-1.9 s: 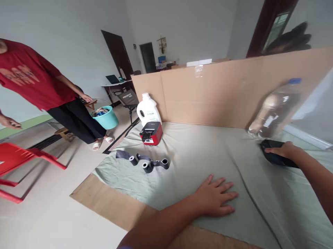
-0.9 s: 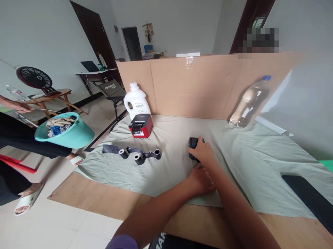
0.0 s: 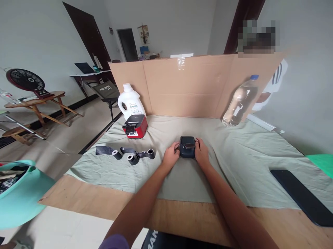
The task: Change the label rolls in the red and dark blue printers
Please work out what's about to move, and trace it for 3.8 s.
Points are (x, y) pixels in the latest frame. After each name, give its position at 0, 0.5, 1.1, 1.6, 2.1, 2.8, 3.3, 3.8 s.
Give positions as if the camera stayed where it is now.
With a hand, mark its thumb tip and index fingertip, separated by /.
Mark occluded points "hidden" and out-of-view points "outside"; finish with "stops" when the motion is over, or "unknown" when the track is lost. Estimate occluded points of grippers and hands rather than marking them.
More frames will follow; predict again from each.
black label roll: hidden hidden hidden hidden hidden (190, 139) (165, 123) (149, 133)
left hand: (177, 151)/(181, 143) (177, 152)/(181, 144) (176, 151)/(181, 144) (182, 147)/(180, 143) stops
right hand: (198, 142)/(196, 138) (198, 144)/(196, 139) (197, 144)/(194, 141) (198, 143)/(195, 136) (196, 136)/(194, 135) (191, 141)/(189, 140) (163, 126)/(163, 123) (149, 136)/(150, 132)

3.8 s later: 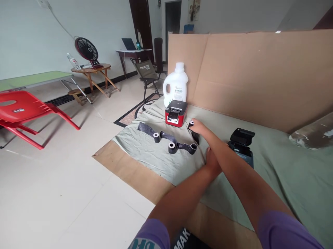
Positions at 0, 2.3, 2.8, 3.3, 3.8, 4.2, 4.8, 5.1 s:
black label roll with wide core: (193, 149) (195, 138) (246, 134) (239, 149) (237, 149) hidden hidden hidden
right hand: (190, 128)/(190, 123) (194, 142)/(196, 142) (252, 137)/(251, 133) (242, 148)/(236, 144) (241, 149)/(237, 146) (253, 136)/(251, 130) (251, 150)/(248, 146) (247, 151)/(245, 145)

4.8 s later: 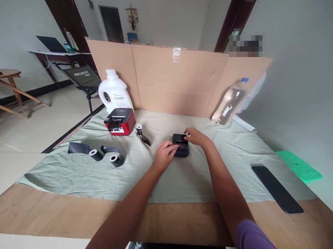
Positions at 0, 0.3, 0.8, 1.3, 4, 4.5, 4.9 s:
dark blue label printer: (181, 146) (180, 146) (180, 145) (210, 138) (226, 133) stops
red label printer with black lid: (121, 122) (121, 122) (121, 122) (121, 122) (120, 121) (170, 134) (176, 142)
left hand: (175, 147)/(179, 144) (170, 148)/(172, 133) (179, 149)/(175, 137) (210, 142)/(211, 134) (107, 116)/(111, 117) (159, 138)/(156, 128) (166, 144)/(163, 134)
right hand: (185, 138)/(184, 135) (184, 139)/(183, 135) (182, 158)/(186, 142) (205, 148)/(216, 135) unknown

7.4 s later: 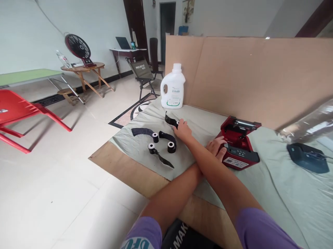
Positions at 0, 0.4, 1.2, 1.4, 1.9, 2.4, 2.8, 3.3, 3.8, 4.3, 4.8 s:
black label roll: (152, 148) (152, 148) (163, 138) (181, 139) (267, 126) (234, 143) (231, 144) hidden hidden hidden hidden
left hand: (225, 149)/(228, 143) (235, 156)/(232, 144) (232, 156)/(232, 145) (230, 154)/(231, 144) (228, 154)/(232, 146) (232, 159)/(238, 153) (236, 158)/(242, 155) (240, 160)/(247, 158) (241, 165)/(249, 163) (240, 162)/(246, 156) (228, 152)/(229, 140)
right hand: (175, 126)/(180, 122) (167, 134)/(165, 136) (172, 139)/(173, 136) (188, 140)/(183, 135) (286, 130)/(271, 126) (242, 144)/(237, 140) (240, 144)/(233, 140) (259, 124)/(255, 122) (255, 142)/(254, 133) (254, 148)/(251, 136) (252, 148)/(248, 137)

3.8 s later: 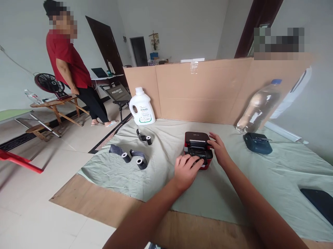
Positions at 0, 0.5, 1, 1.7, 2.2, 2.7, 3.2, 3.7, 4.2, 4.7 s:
left hand: (197, 164)/(204, 161) (196, 162)/(199, 155) (188, 155)/(187, 144) (187, 156)/(188, 147) (186, 154)/(188, 146) (186, 155)/(189, 148) (187, 153)/(190, 149) (186, 154)/(189, 148) (137, 132)/(135, 127) (149, 143)/(150, 143)
right hand: (208, 141)/(208, 133) (208, 146)/(205, 136) (207, 146)/(205, 137) (211, 144)/(206, 138) stops

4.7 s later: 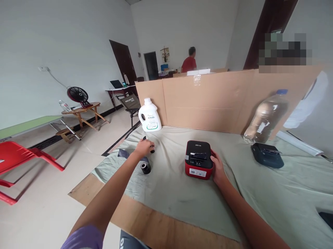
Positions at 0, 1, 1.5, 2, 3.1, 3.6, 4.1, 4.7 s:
red label printer with black lid: (199, 160) (165, 139) (151, 130) (152, 132) stops
thick black label roll: (146, 167) (146, 167) (146, 167) (146, 167) (150, 170) (137, 169) stops
left hand: (154, 149)/(154, 149) (156, 143)/(162, 143) (142, 128)/(145, 131) (143, 132)/(143, 130) (157, 175)/(157, 170) (136, 159)/(135, 169) (137, 171)/(136, 163) (133, 173)/(132, 166)
right hand: (211, 156)/(209, 149) (166, 148)/(173, 133) (149, 134)/(155, 125) unknown

